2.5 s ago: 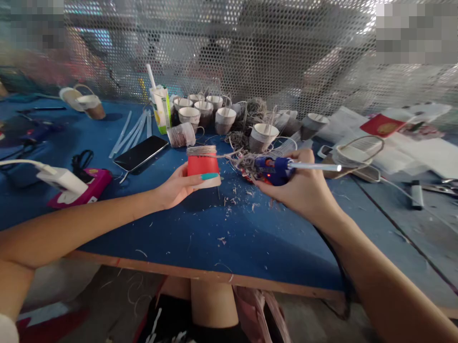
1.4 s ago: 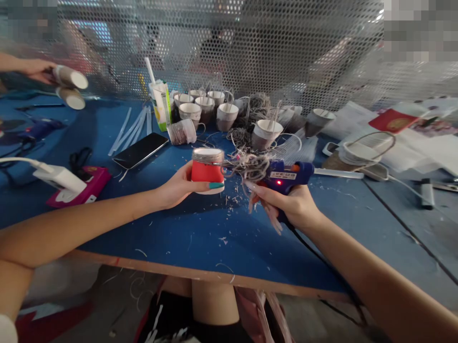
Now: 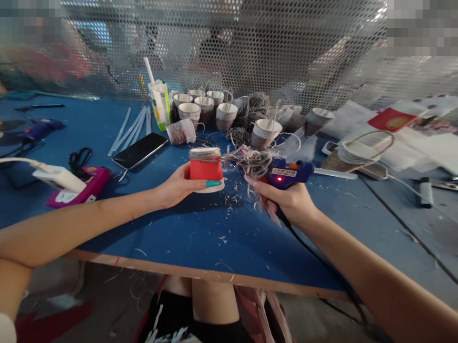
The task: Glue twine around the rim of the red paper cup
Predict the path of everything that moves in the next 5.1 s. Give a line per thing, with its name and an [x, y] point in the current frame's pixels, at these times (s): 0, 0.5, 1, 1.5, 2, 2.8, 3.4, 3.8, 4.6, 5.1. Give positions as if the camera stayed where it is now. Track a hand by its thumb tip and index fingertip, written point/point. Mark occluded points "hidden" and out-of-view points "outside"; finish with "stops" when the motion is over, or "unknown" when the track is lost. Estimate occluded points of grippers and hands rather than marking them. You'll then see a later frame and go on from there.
red paper cup: [206, 171] [206, 171] [203, 166] [208, 173] [208, 175] [205, 174] [208, 182] [207, 181] [202, 165] [199, 166]
blue hot glue gun: [285, 175] [281, 174] [279, 174] [281, 182] [281, 182] [281, 182] [281, 182] [279, 182] [277, 182] [330, 143]
length of gray twine: [205, 155] [206, 157] [201, 151] [208, 161] [208, 162] [205, 161] [209, 170] [209, 167] [200, 150] [197, 150]
left hand: [211, 183]/[215, 164] [211, 185]/[214, 167] [210, 178]/[208, 160] [214, 191]/[212, 168] [211, 192]/[212, 167] [211, 196]/[215, 170] [209, 207]/[219, 176] [208, 203]/[217, 176] [208, 181]/[211, 157] [206, 179]/[209, 160]
right hand: [244, 179]/[266, 202] [242, 179]/[259, 194] [275, 181]/[302, 163] [232, 223]/[230, 204] [257, 188]/[252, 180] [263, 181]/[256, 179] [226, 187]/[235, 165] [230, 168]/[226, 174] [275, 198]/[284, 191] [293, 144]/[299, 164]

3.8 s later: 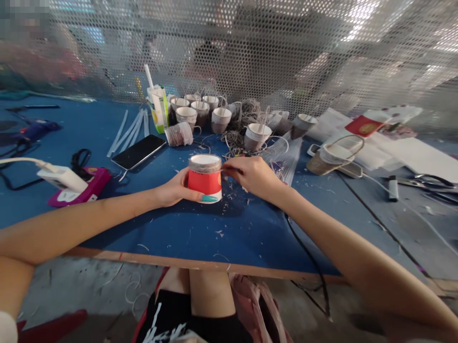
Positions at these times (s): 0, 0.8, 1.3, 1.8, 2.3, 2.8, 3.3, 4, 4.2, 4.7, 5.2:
red paper cup: [205, 179] [200, 165] [197, 166] [201, 170] stops
blue hot glue gun: [268, 180] [268, 181] [309, 146] [274, 172] [269, 175] [270, 174] [271, 174] [274, 172] [274, 172] [273, 169] [271, 173]
length of gray twine: [206, 167] [198, 151] [195, 151] [201, 157] stops
left hand: [206, 199]/[213, 175] [206, 179]/[207, 158] [204, 177]/[206, 160] [207, 184]/[207, 163] [209, 186]/[208, 164] [208, 183]/[207, 162] [205, 183]/[208, 164] [204, 180]/[210, 164] [204, 180]/[211, 165] [206, 183]/[209, 166] [211, 180]/[212, 164]
right hand: [225, 168]/[221, 173] [266, 196]/[274, 189] [280, 146]/[285, 164] [254, 174]/[248, 190] [247, 178]/[251, 196] [246, 176]/[252, 196] [247, 175]/[256, 198] [247, 173]/[257, 196] [247, 173]/[257, 196] [248, 167]/[257, 186] [261, 172]/[279, 154]

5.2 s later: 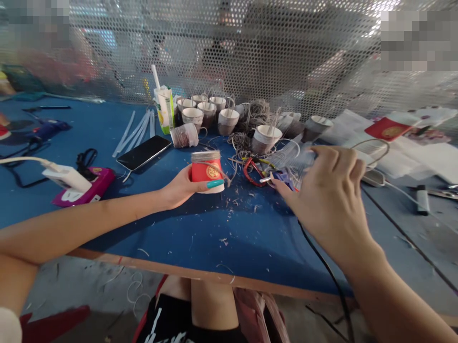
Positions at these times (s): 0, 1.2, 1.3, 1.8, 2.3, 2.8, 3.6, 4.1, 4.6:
length of gray twine: [206, 156] [208, 163] [207, 162] [210, 163] [210, 161] [207, 165] [210, 164] [212, 171] [211, 168]
left hand: [215, 185]/[217, 167] [220, 192]/[214, 169] [219, 190]/[215, 168] [215, 194]/[217, 169] [214, 192]/[221, 169] [212, 198]/[222, 171] [214, 196]/[218, 173] [222, 193]/[208, 173] [217, 189]/[204, 171]
right hand: [270, 177]/[291, 158] [250, 189]/[244, 188] [258, 181]/[252, 186] [262, 185]/[250, 185] [263, 185]/[250, 190] [264, 170]/[253, 179] [272, 167]/[264, 177] [231, 206]/[228, 205] [233, 209]/[232, 209]

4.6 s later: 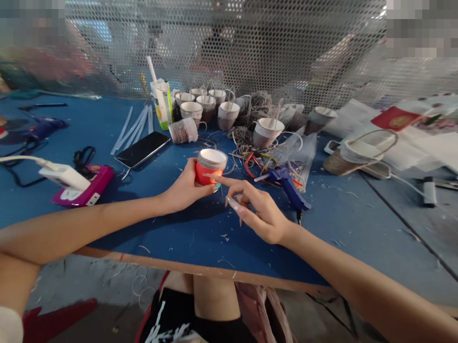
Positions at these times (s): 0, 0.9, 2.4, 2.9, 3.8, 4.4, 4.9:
red paper cup: [210, 169] [210, 168] [211, 172] [207, 171] [214, 182] [201, 160] [191, 153]
length of gray twine: [212, 164] [212, 163] [212, 161] [206, 157] [217, 169] [200, 145] [215, 163]
left hand: [218, 185]/[204, 167] [219, 187]/[204, 165] [217, 189]/[218, 162] [213, 184]/[215, 166] [215, 196]/[217, 170] [200, 166]/[207, 158] [193, 154]/[197, 152]
right hand: [234, 206]/[234, 206] [230, 207]/[229, 205] [277, 182]/[272, 195] [251, 185]/[253, 183] [247, 178]/[251, 191] [265, 162]/[269, 177] [329, 123]/[328, 144]

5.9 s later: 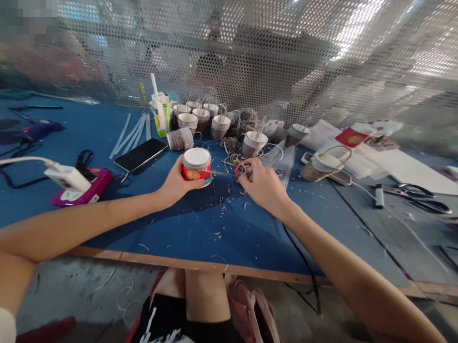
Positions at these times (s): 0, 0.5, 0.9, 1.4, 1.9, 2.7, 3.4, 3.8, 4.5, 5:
red paper cup: [197, 167] [185, 158] [193, 164] [200, 169] [204, 174] [203, 173] stops
blue hot glue gun: [269, 183] [269, 183] [282, 172] [268, 163] [259, 178] [262, 179] [259, 181] [263, 179] stops
length of gray twine: [198, 166] [183, 154] [190, 151] [199, 156] [205, 162] [203, 161] [204, 163] [201, 160] stops
left hand: [209, 181]/[197, 157] [199, 167]/[187, 148] [201, 172]/[199, 159] [206, 177]/[201, 161] [212, 184]/[206, 165] [208, 186]/[204, 165] [213, 190]/[205, 167] [208, 187]/[202, 166] [207, 188]/[204, 167] [208, 185]/[201, 164]
right hand: [242, 176]/[239, 166] [275, 169]/[294, 170] [279, 180]/[290, 184] [256, 163]/[244, 176] [231, 185]/[247, 205] [235, 188]/[249, 203] [233, 192]/[250, 211] [236, 189]/[252, 206] stops

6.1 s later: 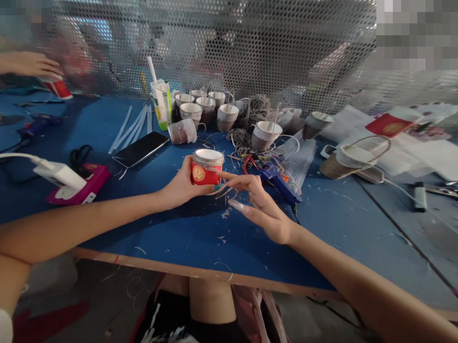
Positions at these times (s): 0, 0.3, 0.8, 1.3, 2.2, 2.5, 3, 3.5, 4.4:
blue hot glue gun: [273, 175] [273, 175] [273, 175] [273, 175] [273, 175] [273, 175] [273, 175] [283, 167] [297, 155]
length of gray twine: [208, 162] [207, 159] [209, 161] [210, 160] [208, 155] [209, 156] [208, 163] [206, 156] [205, 152]
left hand: [218, 187]/[202, 163] [217, 186]/[201, 162] [218, 188]/[205, 163] [217, 189]/[210, 165] [211, 184]/[211, 164] [212, 185]/[213, 165] [213, 198]/[221, 173] [211, 190]/[218, 168] [211, 186]/[211, 163]
right hand: [237, 204]/[227, 189] [260, 187]/[246, 185] [255, 188]/[238, 186] [256, 192]/[241, 192] unknown

